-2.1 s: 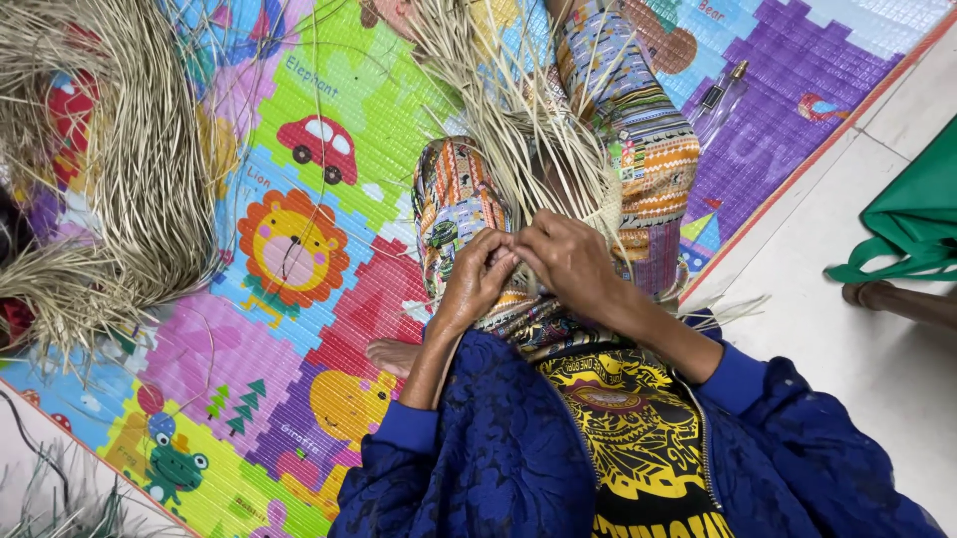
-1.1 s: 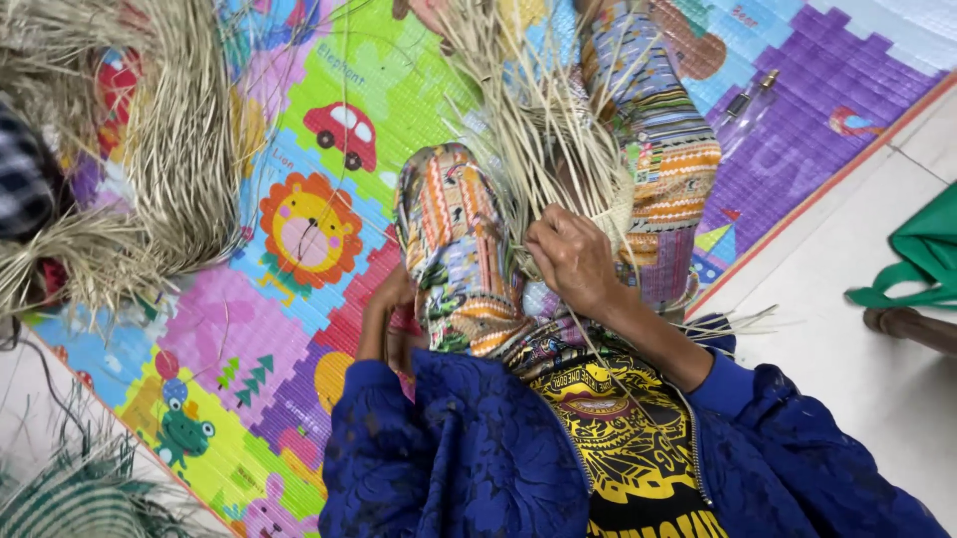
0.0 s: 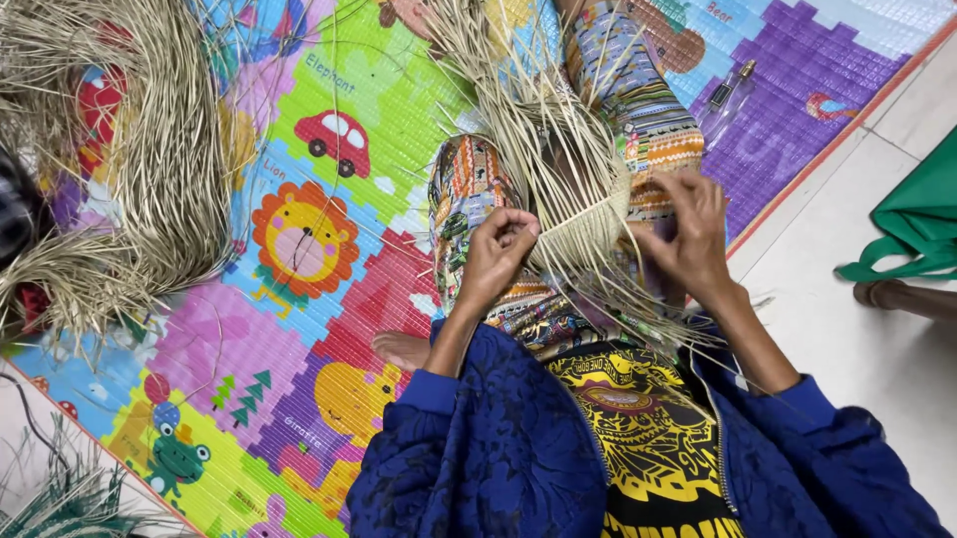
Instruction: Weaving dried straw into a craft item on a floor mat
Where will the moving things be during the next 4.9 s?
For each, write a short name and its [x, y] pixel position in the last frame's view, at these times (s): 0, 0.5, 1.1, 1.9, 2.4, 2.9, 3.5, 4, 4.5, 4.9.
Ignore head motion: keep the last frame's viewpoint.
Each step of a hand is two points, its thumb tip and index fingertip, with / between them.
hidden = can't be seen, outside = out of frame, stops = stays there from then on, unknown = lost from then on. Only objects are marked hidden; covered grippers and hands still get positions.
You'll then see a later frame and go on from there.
partly woven straw craft piece: [580, 227] [574, 216] [569, 213] [571, 213] [569, 217] [576, 210] [575, 211] [576, 206] [577, 213] [572, 217]
left hand: [533, 233]/[534, 224] [539, 242]/[539, 225] [542, 243]/[544, 225] [549, 244]/[540, 229] [544, 239]/[546, 233] [548, 239]/[546, 227] [550, 242]/[543, 228] [547, 237]/[548, 218] [553, 237]/[567, 180] [548, 232]/[547, 200]
right hand: [627, 226]/[652, 174] [548, 253]/[549, 246] [558, 225]/[552, 208] [555, 242]/[562, 233] [560, 235]/[567, 230] [561, 248]/[561, 241] [549, 238]/[560, 229] [563, 242]/[577, 241] [574, 243]/[578, 204] [564, 226]/[568, 214]

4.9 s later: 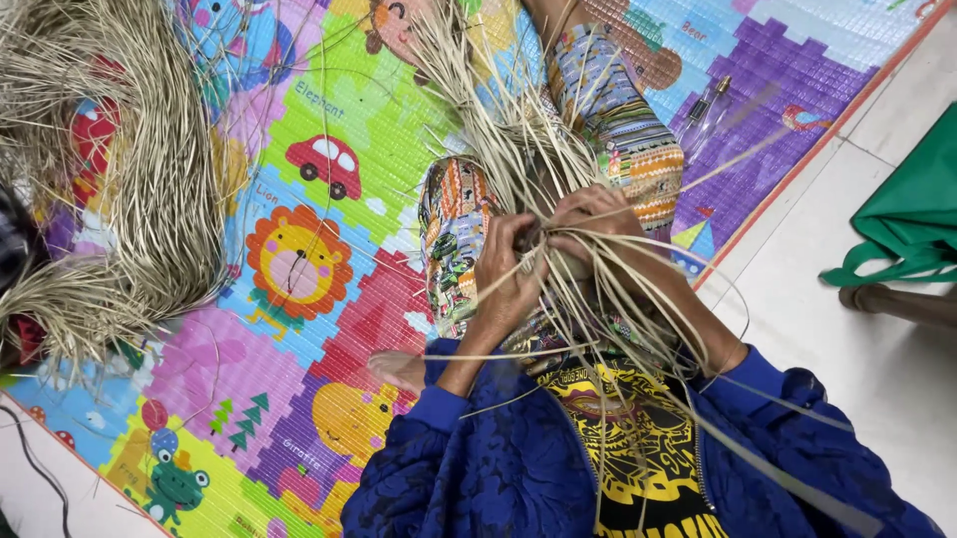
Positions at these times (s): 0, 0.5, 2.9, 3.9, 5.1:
left hand: [536, 247]/[533, 217] [546, 249]/[542, 243] [548, 241]/[548, 233] [550, 238]/[547, 232] [552, 238]/[545, 219]
right hand: [553, 240]/[556, 228] [554, 237]/[555, 230] [571, 231]/[579, 226] [565, 247]/[561, 242] [564, 238]/[563, 230]

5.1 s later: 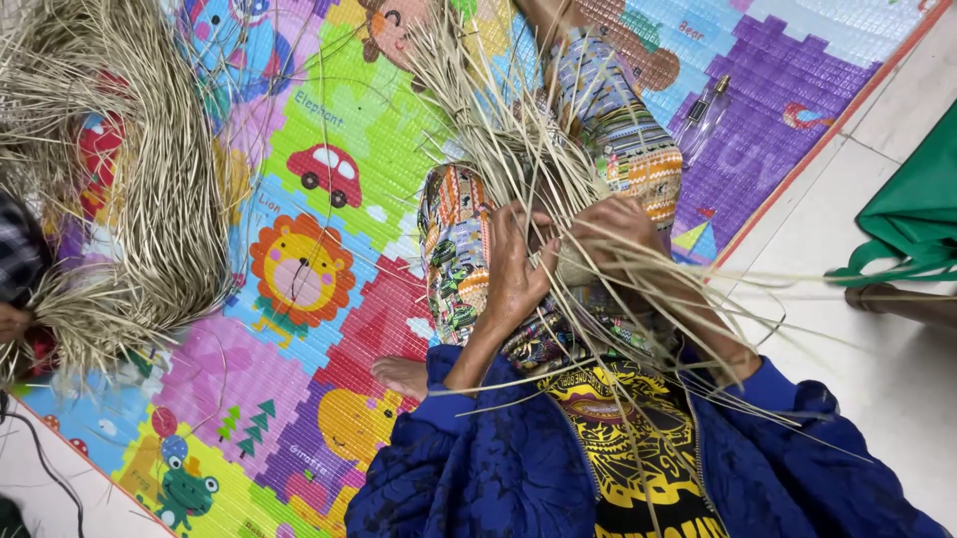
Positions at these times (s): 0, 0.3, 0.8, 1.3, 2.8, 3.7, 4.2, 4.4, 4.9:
partly woven straw craft piece: [565, 236] [571, 238] [566, 232] [570, 233] [571, 229] [581, 233] [576, 223] [578, 220] [585, 229]
left hand: [555, 239]/[548, 221] [554, 241]/[530, 188] [556, 241]/[550, 183] [563, 238]/[551, 189] [563, 236]/[555, 208] [560, 234]/[556, 224] [571, 230]/[557, 215] [565, 233]/[553, 201] [564, 235]/[556, 204]
right hand: [568, 239]/[567, 231] [572, 208]/[572, 194] [563, 226]/[564, 218] [569, 199]/[574, 189] [569, 228]/[569, 217] [596, 223]/[610, 189] [583, 254]/[584, 237] [571, 215]/[586, 208] [605, 232]/[608, 210]

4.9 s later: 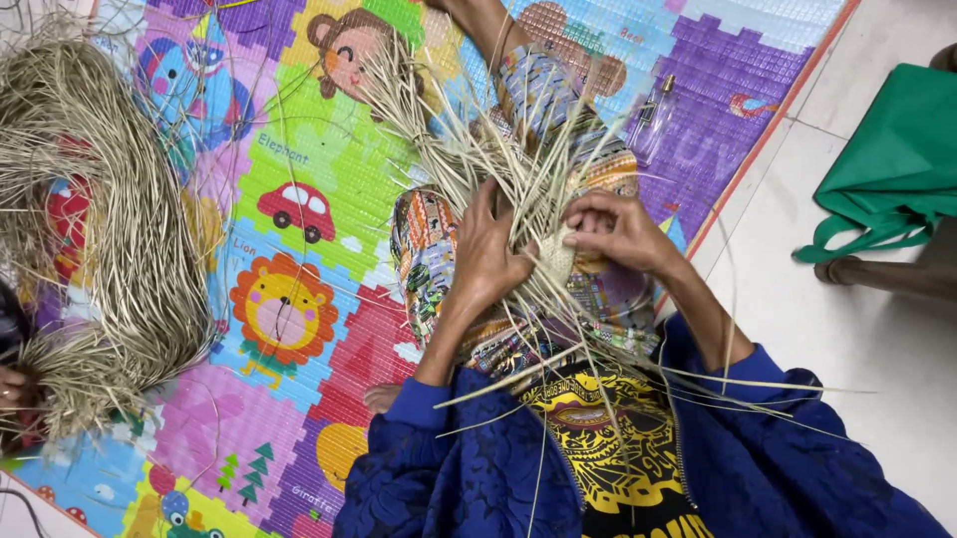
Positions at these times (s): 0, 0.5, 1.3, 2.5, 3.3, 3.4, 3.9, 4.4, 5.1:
left hand: [529, 248]/[519, 218] [520, 258]/[558, 222] [528, 246]/[518, 229] [540, 244]/[531, 237] [540, 242]/[530, 231] [541, 243]/[528, 227] [535, 245]/[532, 237] [536, 246]/[534, 235] [531, 256]/[525, 222]
right hand: [570, 240]/[570, 218] [552, 250]/[555, 234] [559, 245]/[559, 204] [569, 241]/[555, 230] [557, 262]/[549, 247] [543, 242]/[542, 233] [563, 248]/[558, 229] [555, 244]/[554, 224] [547, 230]/[545, 223]

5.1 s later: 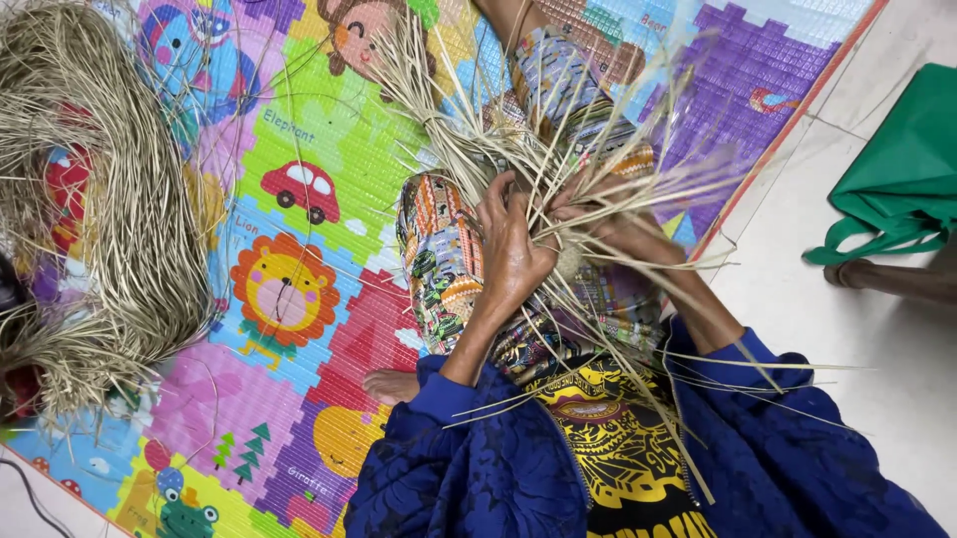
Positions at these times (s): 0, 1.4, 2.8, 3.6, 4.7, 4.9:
left hand: [542, 243]/[537, 207] [544, 236]/[543, 210] [555, 234]/[547, 208] [551, 230]/[554, 211] [566, 221]/[550, 208] [563, 218]/[544, 206]
right hand: [560, 217]/[558, 210] [578, 236]/[572, 209] [583, 225]/[579, 219] [573, 228]/[581, 226] [584, 229]/[574, 214] [586, 234]/[576, 226]

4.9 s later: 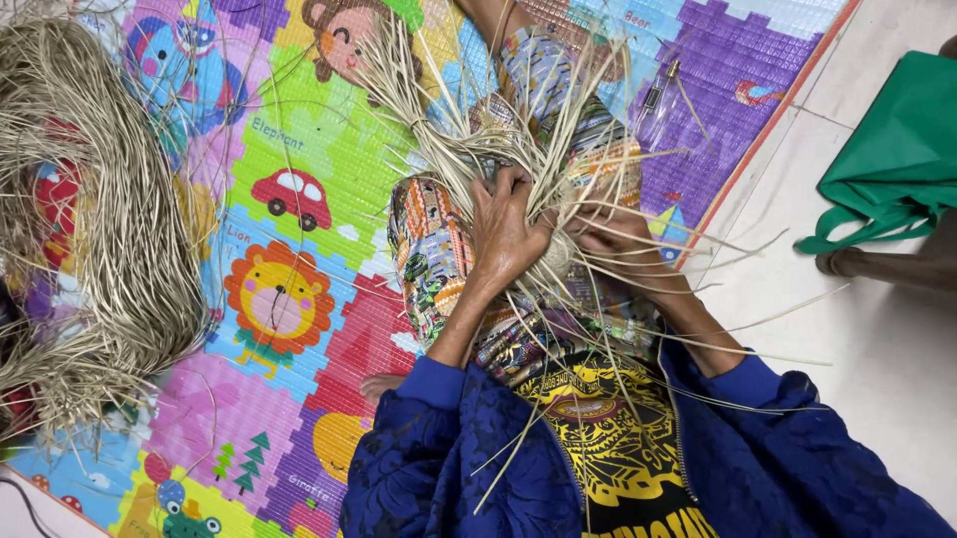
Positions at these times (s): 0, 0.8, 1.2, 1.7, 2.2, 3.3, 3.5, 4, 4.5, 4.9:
partly woven straw craft piece: [556, 232] [556, 233] [550, 235] [539, 247] [539, 239] [548, 234] [548, 235] [550, 224] [535, 237] [536, 238]
left hand: [553, 220]/[534, 209] [555, 226]/[536, 209] [557, 220]/[545, 207] [552, 181]/[530, 178] [403, 90]/[383, 115] [536, 236]/[551, 215] [544, 234]/[553, 216] [585, 268]/[567, 217] [593, 287]/[577, 235] [593, 286]/[579, 238]
right hand: [576, 235]/[567, 227] [564, 190]/[563, 189] [565, 226]/[560, 214] [579, 313]/[570, 288] [693, 253]/[749, 206] [574, 294]/[575, 301] [585, 300]/[593, 307] [645, 262]/[645, 232] [572, 216]/[560, 207] [576, 219]/[567, 207]

